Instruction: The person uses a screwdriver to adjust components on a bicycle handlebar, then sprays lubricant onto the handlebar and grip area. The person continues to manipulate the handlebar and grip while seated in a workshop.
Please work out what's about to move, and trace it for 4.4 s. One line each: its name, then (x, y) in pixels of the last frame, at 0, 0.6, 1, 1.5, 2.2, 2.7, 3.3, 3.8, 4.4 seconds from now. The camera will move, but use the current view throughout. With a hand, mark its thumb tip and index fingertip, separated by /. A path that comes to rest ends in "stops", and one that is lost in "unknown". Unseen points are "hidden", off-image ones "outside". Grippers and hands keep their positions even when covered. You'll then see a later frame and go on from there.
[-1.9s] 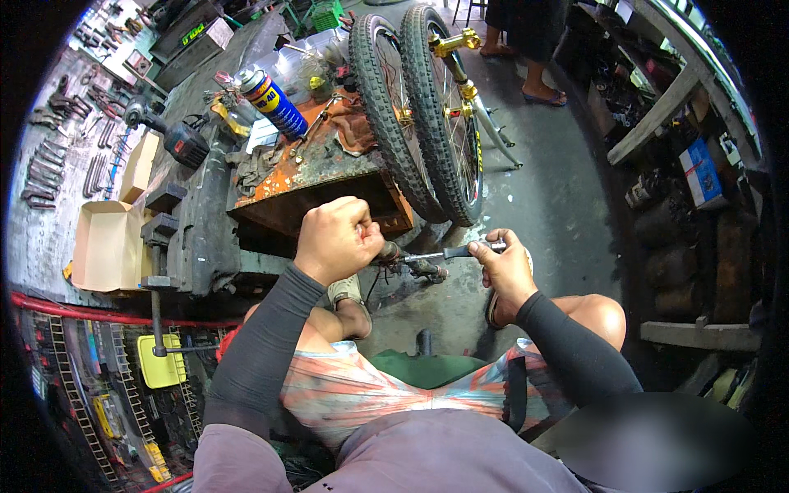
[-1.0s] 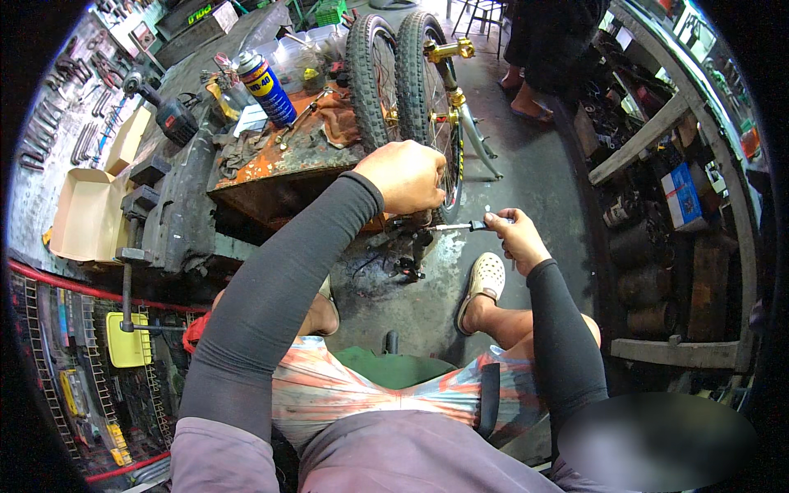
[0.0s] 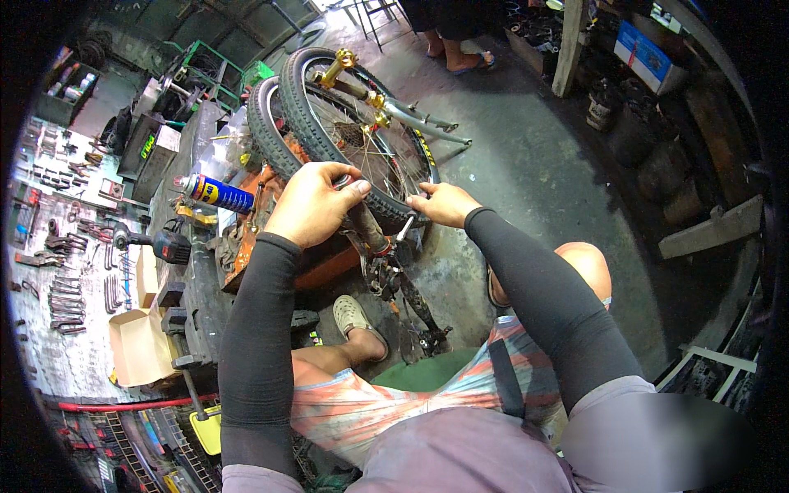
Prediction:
black bicycle handlebar with grips and levers: (392, 271) (367, 291) (358, 292) stops
dark-handled screwdriver: (412, 216) (406, 238) (392, 283) (391, 281) (391, 286) (385, 285) (385, 281) (386, 274) (384, 272)
left hand: (364, 188)/(355, 179) (323, 252)/(320, 243) (307, 318)/(306, 310) (309, 316)/(307, 311) (289, 328)/(285, 323) (284, 324)/(276, 322) (283, 323)/(276, 319) (285, 324)/(277, 320) (280, 316)/(278, 312)
right hand: (407, 201)/(424, 186) (414, 223)/(433, 209) (406, 281)/(420, 275) (402, 269)/(413, 273) (404, 274)/(410, 279) (398, 279)/(405, 282) (399, 275)/(405, 276) (400, 272)/(406, 271) (396, 268)/(403, 264)

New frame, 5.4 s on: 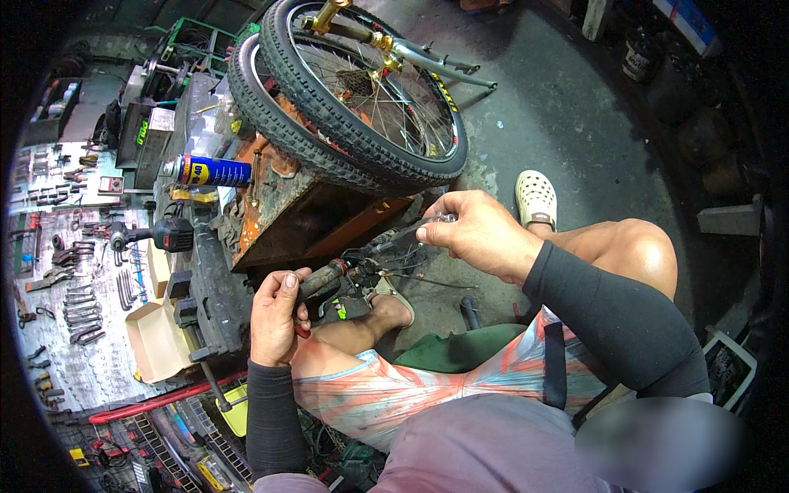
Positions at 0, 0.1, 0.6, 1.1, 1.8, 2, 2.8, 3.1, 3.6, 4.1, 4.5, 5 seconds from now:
dark-handled screwdriver: (404, 237) (404, 236) (413, 256) hidden hidden hidden hidden hidden hidden hidden hidden hidden
left hand: (289, 272)/(300, 280) (292, 273)/(302, 280) (314, 286)/(319, 291) (313, 280)/(317, 288) (329, 298)/(328, 300) (316, 297)/(315, 302) (286, 304)/(286, 307) (289, 306)/(289, 309) (288, 303)/(289, 307) (263, 291)/(273, 296) (251, 288)/(268, 293) (254, 288)/(271, 294)
right hand: (420, 235)/(428, 226) (423, 236)/(432, 223) (431, 268)/(423, 249) (401, 312)/(397, 298) (387, 263)/(404, 266) (396, 269)/(413, 267) (447, 281)/(470, 272) (447, 288)/(465, 279) (450, 288)/(466, 281) (444, 287)/(467, 276) (445, 287)/(465, 275) (453, 287)/(465, 277)

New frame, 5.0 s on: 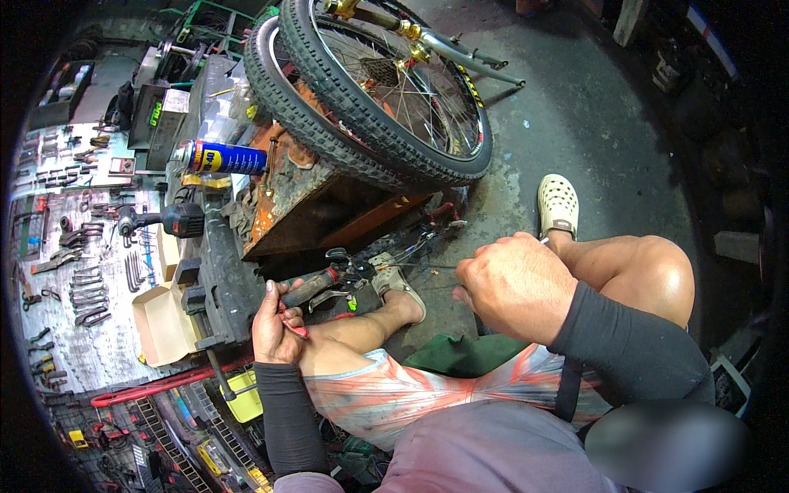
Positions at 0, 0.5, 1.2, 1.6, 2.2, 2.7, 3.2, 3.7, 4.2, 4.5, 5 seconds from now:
black bicycle handlebar with grips and levers: (374, 255) (374, 254) (370, 254) (370, 254) (386, 254) (388, 253) (386, 252) (383, 253) (388, 256) (387, 255) (357, 276)
dark-handled screwdriver: hidden hidden hidden hidden hidden hidden hidden hidden (471, 284) (455, 212) (338, 230)
left hand: (265, 281)/(282, 287) (266, 281)/(283, 287) (257, 284)/(273, 291) (258, 283)/(273, 288) (311, 292)/(309, 295) (316, 294)/(312, 294) (304, 287)/(307, 292) (290, 284)/(300, 290) (329, 286)/(320, 283) (332, 277)/(318, 262) (334, 291)/(324, 269)
right hand: (473, 297)/(487, 288) (479, 298)/(487, 289) (475, 298)/(487, 288) (467, 298)/(488, 287) (471, 296)/(489, 286) (466, 297)/(489, 285) (470, 296)/(488, 286) (466, 296)/(488, 284) (469, 273)/(491, 265) (475, 180)/(479, 183) (382, 230)/(358, 215)

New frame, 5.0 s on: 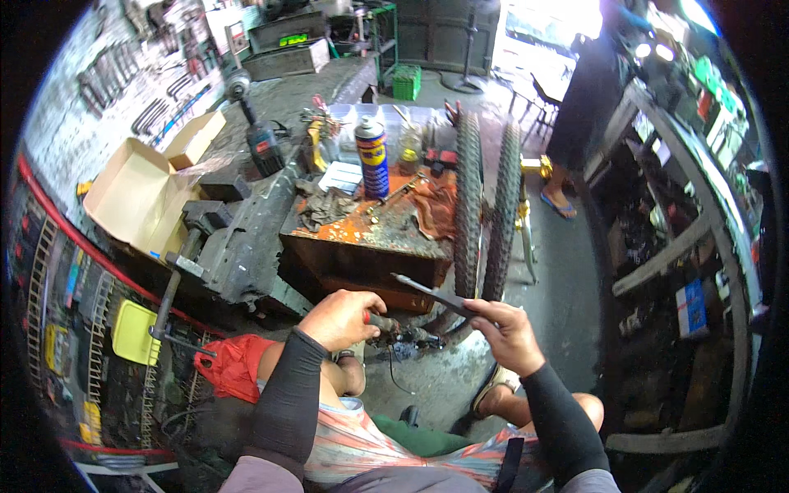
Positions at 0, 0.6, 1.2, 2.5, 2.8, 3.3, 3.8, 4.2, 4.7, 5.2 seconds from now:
black bicycle handlebar with grips and levers: (407, 334) (406, 320) (392, 324) (429, 328) (431, 328) (432, 327) (428, 324) (431, 326) (432, 337) (448, 349)
dark-handled screwdriver: (444, 298) (335, 217) stops
blue WD-40 spray can: (374, 160) (374, 160) (454, 159) (432, 375) (430, 371) (430, 370) (428, 370) (427, 367) (504, 365) (523, 380)
left hand: (377, 332)/(379, 311) (385, 335)/(389, 324) (376, 319)/(369, 307) (388, 318)/(381, 306) (395, 316)/(389, 305) (397, 315)/(392, 304) (386, 306)/(379, 296) (391, 309)/(383, 298) (385, 330)/(379, 313) (343, 324)/(342, 302)
right hand: (471, 319)/(464, 299) (355, 241)/(346, 223) (430, 159)/(467, 131) (420, 372)/(434, 334) (419, 368)/(432, 332) (417, 369)/(429, 332) (415, 369)/(427, 333) (414, 367)/(427, 332) (499, 344)/(537, 305) (558, 346)/(546, 349)

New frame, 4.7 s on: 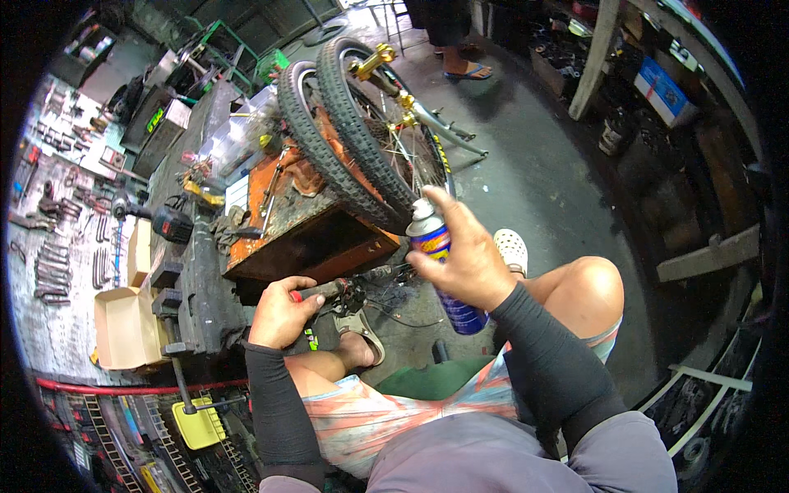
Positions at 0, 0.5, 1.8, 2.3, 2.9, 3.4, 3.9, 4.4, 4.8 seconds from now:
black bicycle handlebar with grips and levers: (372, 279) (379, 285) (337, 272) (320, 264) (311, 259) (332, 277) (325, 280) stops
blue WD-40 spray can: (445, 270) (510, 266) (537, 254) (523, 255) (484, 284) (454, 284) (455, 281) (458, 279) (491, 245)
left hand: (320, 300)/(311, 287) (250, 324)/(246, 305) (182, 353)/(175, 348) (189, 341)/(174, 346) (210, 364)/(204, 358) (227, 376)/(224, 370) (227, 375)/(223, 367) (226, 374)/(222, 365) (223, 376)/(217, 369)
right hand: (416, 255)/(431, 190) (520, 211)/(510, 220) (573, 202)/(522, 175) (552, 210)/(507, 176) (453, 271)/(449, 203) (434, 281)/(426, 230) (435, 276)/(431, 224) (438, 274)/(434, 222) (458, 261)/(495, 196)

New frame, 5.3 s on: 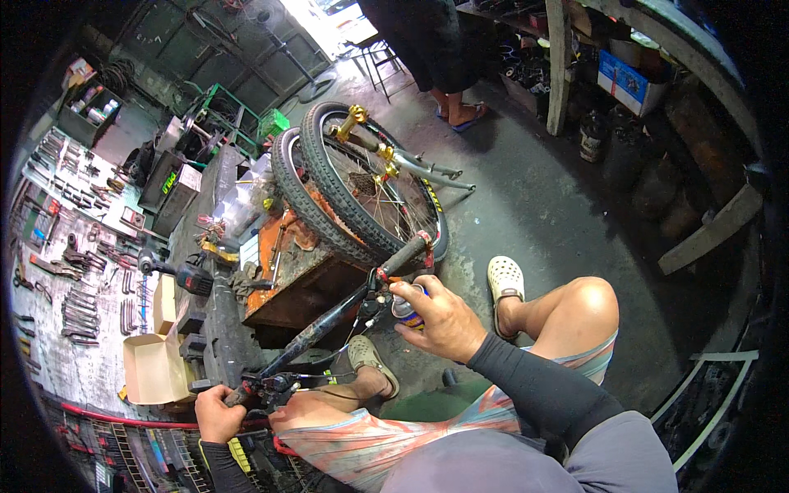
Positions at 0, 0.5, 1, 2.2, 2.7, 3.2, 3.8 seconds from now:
black bicycle handlebar with grips and levers: (323, 325) (323, 321) (321, 321) (320, 319) (319, 319) (320, 322) (351, 339)
blue WD-40 spray can: (415, 311) (420, 305) (428, 315) (432, 316) (433, 316) (432, 314) (465, 272)
left hand: (237, 406)/(232, 398) (235, 400)/(228, 396) (234, 402)/(228, 395) (235, 403)/(230, 399) (235, 402)/(229, 397) (236, 402)/(230, 396) (256, 379)/(256, 369)
right hand: (405, 325)/(397, 283) (407, 319)/(400, 277) (407, 319)/(403, 269) (409, 318)/(405, 269) (410, 315)/(407, 268) (409, 314)/(405, 265) (443, 264)/(466, 200)

